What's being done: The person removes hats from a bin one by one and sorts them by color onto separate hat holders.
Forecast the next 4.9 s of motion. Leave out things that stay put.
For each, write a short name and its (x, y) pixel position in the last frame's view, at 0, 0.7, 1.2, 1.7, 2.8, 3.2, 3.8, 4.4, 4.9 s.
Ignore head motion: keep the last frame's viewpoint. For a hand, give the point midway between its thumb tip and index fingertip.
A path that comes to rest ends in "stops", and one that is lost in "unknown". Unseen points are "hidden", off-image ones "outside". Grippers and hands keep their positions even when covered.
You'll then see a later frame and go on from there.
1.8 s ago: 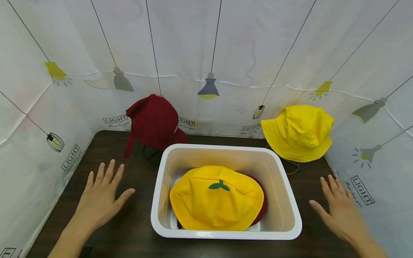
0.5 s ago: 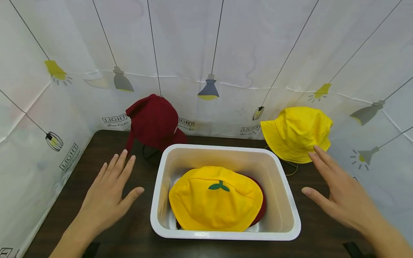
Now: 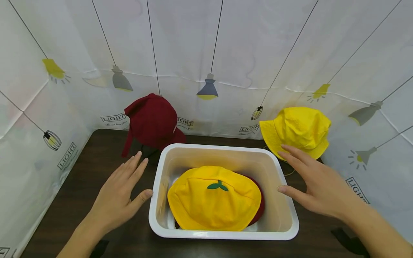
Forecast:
left hand: (157, 174) (166, 181) stops
right hand: (281, 170) (254, 175) (237, 176) (229, 176) (224, 182) (223, 182) (224, 180) (231, 175) (238, 168)

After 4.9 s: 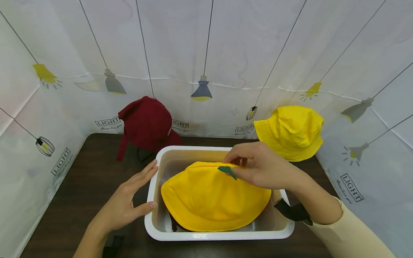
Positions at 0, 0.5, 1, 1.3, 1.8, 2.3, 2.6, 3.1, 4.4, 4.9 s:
yellow bucket hat with green sprout: (216, 196) (220, 185) (233, 168) (245, 153) (266, 138) (288, 126) (299, 118) (315, 109) (311, 119) (307, 124)
right hand: (232, 169) (243, 154) (259, 135) (274, 121) (295, 105) (318, 89) (332, 80) (352, 70) (339, 88) (330, 92)

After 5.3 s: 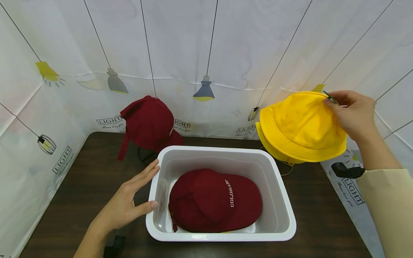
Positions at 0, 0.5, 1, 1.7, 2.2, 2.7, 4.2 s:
yellow bucket hat with green sprout: (304, 127) (298, 129) (295, 130) stops
right hand: (327, 98) (323, 102) (320, 106) (317, 109) (319, 109) (328, 105) (304, 120)

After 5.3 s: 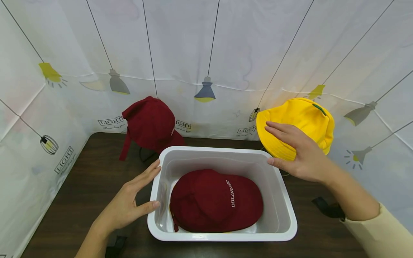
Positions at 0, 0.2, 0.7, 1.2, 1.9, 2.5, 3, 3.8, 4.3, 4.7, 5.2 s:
right hand: (270, 144) (263, 148) (247, 152) (233, 159) (216, 172) (212, 184) (213, 189) (214, 192) stops

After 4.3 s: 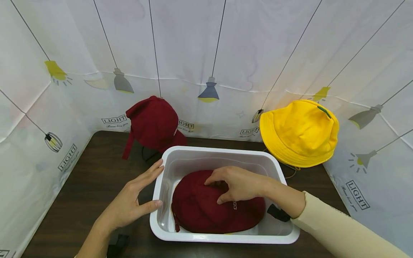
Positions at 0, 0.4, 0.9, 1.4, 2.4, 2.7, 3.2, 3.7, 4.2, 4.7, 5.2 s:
maroon baseball cap with white lettering: (218, 202) (218, 202) (218, 203) (218, 202) (217, 195) (216, 192) (216, 189) (216, 184) (216, 171) (211, 154) (206, 137)
right hand: (216, 193) (216, 193) (217, 195) (218, 192) (224, 183) (224, 181) (227, 176) (229, 171) (229, 157) (226, 139) (222, 122)

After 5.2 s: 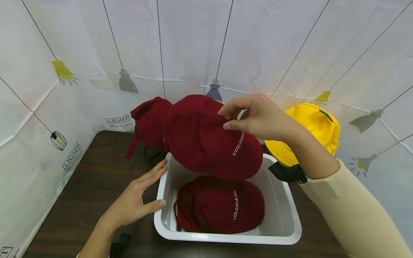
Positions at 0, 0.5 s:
maroon baseball cap with white lettering: (211, 138) (203, 124)
right hand: (227, 123) (220, 107)

